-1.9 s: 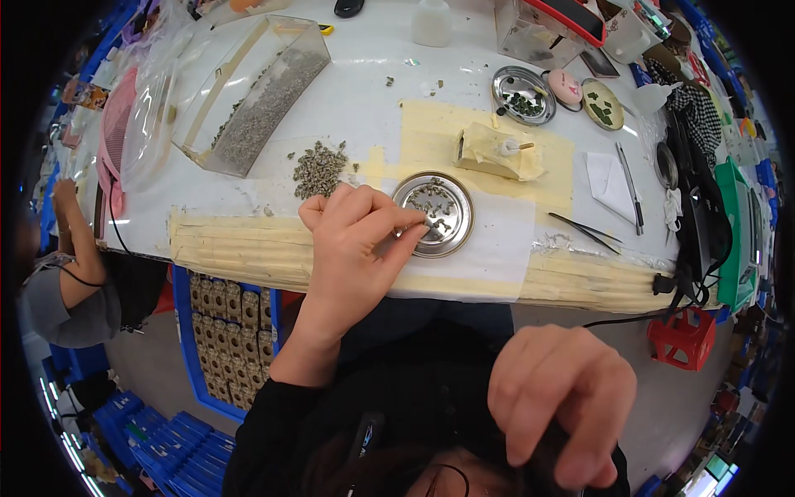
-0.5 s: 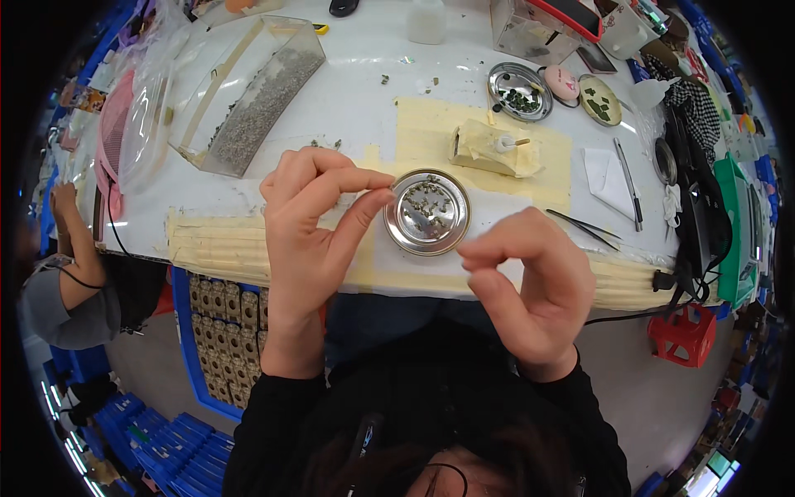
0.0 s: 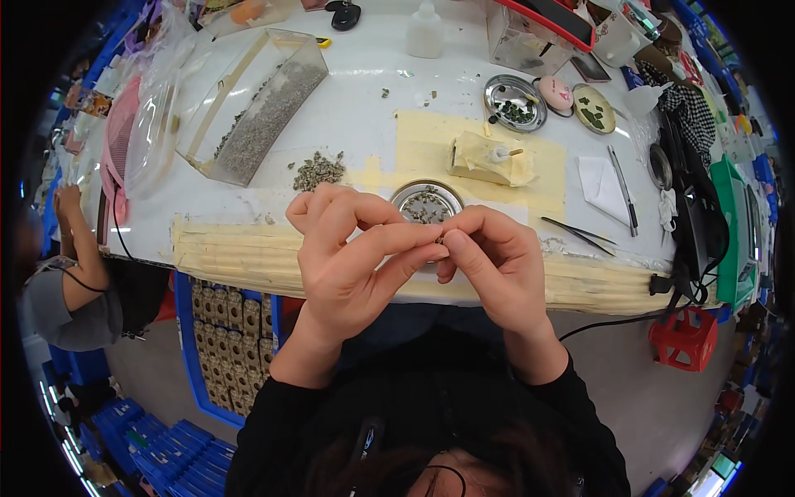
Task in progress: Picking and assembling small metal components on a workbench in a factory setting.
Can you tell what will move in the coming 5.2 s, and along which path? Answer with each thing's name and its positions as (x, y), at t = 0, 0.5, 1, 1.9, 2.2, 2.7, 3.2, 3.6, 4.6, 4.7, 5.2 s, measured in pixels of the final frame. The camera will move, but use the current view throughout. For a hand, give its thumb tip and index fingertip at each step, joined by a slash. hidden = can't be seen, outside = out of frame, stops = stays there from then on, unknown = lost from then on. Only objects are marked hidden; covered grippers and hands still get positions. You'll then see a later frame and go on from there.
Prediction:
small grey metal component: (441, 240) (448, 244) (443, 240) (451, 204) (444, 208) (449, 213) (450, 213) stops
glue applicator needle with yellow handle: (515, 153) (515, 153) (515, 153) (515, 153) (514, 151) (502, 202) (497, 201) (496, 201) (559, 172) (550, 154) (511, 150)
left hand: (432, 251)/(426, 228) (432, 255)/(438, 231) (429, 255)/(430, 232) (439, 217)/(439, 201) (432, 222)/(431, 207) (437, 226)/(436, 208) unknown
right hand: (450, 238)/(435, 241) (457, 230)/(440, 243) (452, 234)/(440, 243) (537, 159)/(544, 145) (522, 157)/(529, 146) (518, 201)/(507, 189) (519, 204)/(504, 190) (511, 203)/(505, 190) (568, 172)/(564, 166) (560, 154)/(561, 153) (481, 208)/(480, 194)

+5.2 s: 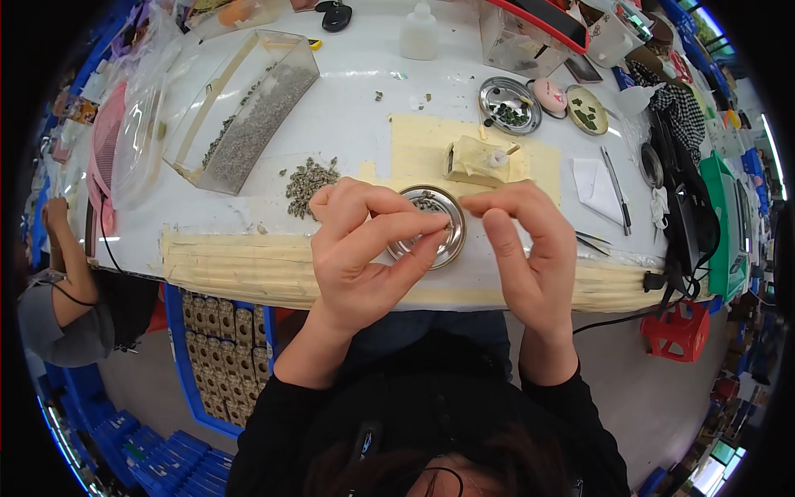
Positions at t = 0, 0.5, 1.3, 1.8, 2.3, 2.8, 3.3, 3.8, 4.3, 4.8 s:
right hand: (481, 214)/(479, 200) (461, 222)/(458, 218) (462, 228)/(446, 217) (454, 228)/(450, 216) (449, 231)/(453, 212) (454, 236)/(461, 223) (448, 240)/(452, 209) (454, 238)/(452, 219) (450, 232)/(456, 213) (452, 239)/(457, 213)

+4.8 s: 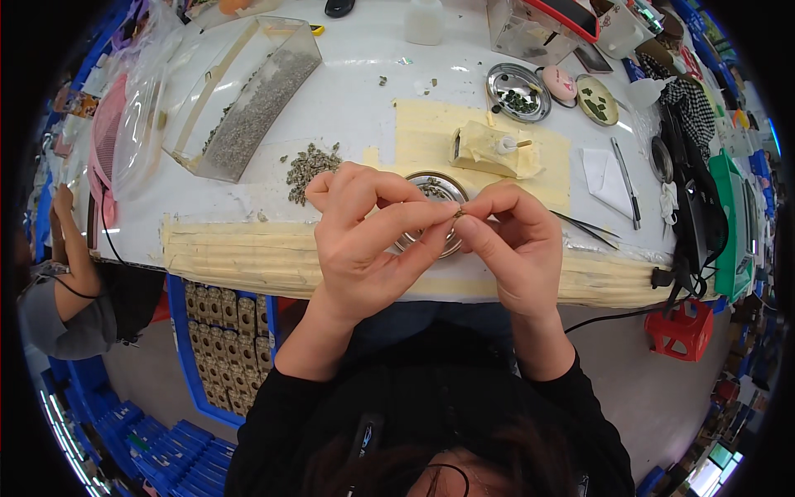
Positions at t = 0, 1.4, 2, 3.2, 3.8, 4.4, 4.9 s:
left hand: (436, 225)/(447, 207) (438, 225)/(445, 207) (437, 238)/(453, 215) (398, 190)/(395, 173) (399, 193)/(396, 176) (433, 227)/(449, 212) (432, 224)/(436, 207)
right hand: (458, 227)/(464, 200) (458, 225)/(468, 204) (463, 231)/(461, 217) (468, 230)/(472, 224) (462, 224)/(457, 215) (452, 225)/(455, 218) (453, 219)/(454, 209)

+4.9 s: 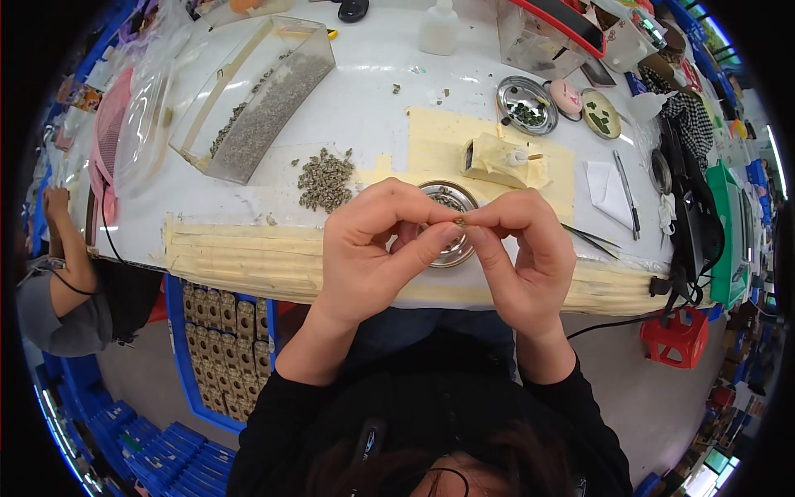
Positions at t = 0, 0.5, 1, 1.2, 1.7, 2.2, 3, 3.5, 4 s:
left hand: (446, 232)/(451, 216) (456, 232)/(464, 215) (459, 238)/(463, 217) (461, 238)/(466, 216) (452, 233)/(457, 219) stops
right hand: (466, 229)/(469, 219) (484, 223)/(471, 225) (484, 224)/(470, 227) (481, 226)/(471, 228) (481, 226)/(469, 228) (479, 231)/(457, 224) (477, 233)/(465, 226) (542, 194)/(543, 185) (544, 163)/(553, 158)

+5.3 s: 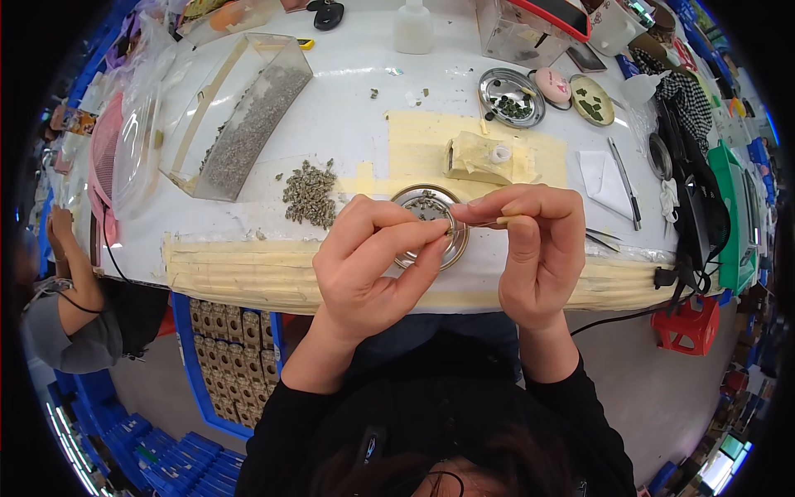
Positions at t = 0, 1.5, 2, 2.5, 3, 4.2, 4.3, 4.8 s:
glue applicator needle with yellow handle: (504, 220) (518, 153) stops
small grey metal component: (448, 232) (457, 236) (472, 232) (480, 224) (459, 233) (445, 247) (440, 249) (442, 253)
left hand: (435, 238)/(439, 224) (442, 246)/(450, 229) (452, 244)/(457, 230) (459, 244)/(459, 230) (438, 262)/(431, 246) (167, 216)/(159, 209) (157, 213)/(147, 207) (132, 188)/(125, 189)
right hand: (513, 219)/(509, 204) (458, 235)/(463, 233) (476, 225)/(477, 233) (484, 216)/(481, 228) (473, 221)/(470, 235) (450, 231)/(447, 247) (444, 236)/(443, 252) (445, 242)/(446, 255)

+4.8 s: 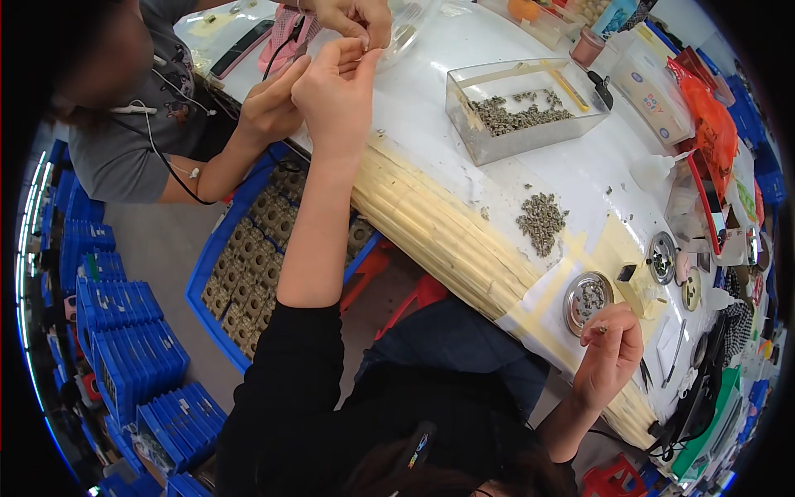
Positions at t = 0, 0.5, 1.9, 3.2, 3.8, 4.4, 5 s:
small grey metal component: (601, 329) (598, 335) (588, 337) (439, 289) (432, 282) (440, 288) (486, 319)
tiny pale pink part: (366, 46) (355, 37) (456, 197) (449, 212) (446, 218) (433, 204) (416, 166)
left hand: (375, 49)/(362, 42) (358, 45)/(352, 41) (438, 201)/(461, 179) (434, 214)/(457, 199) (435, 220)/(454, 203) (419, 209)/(432, 188) (399, 175)/(406, 154)
right hand: (611, 325)/(599, 332) (609, 330)/(598, 338) (596, 330)/(587, 339) (444, 294)/(460, 287) (436, 289)/(460, 279) (440, 295)/(465, 283) (474, 325)/(505, 315)

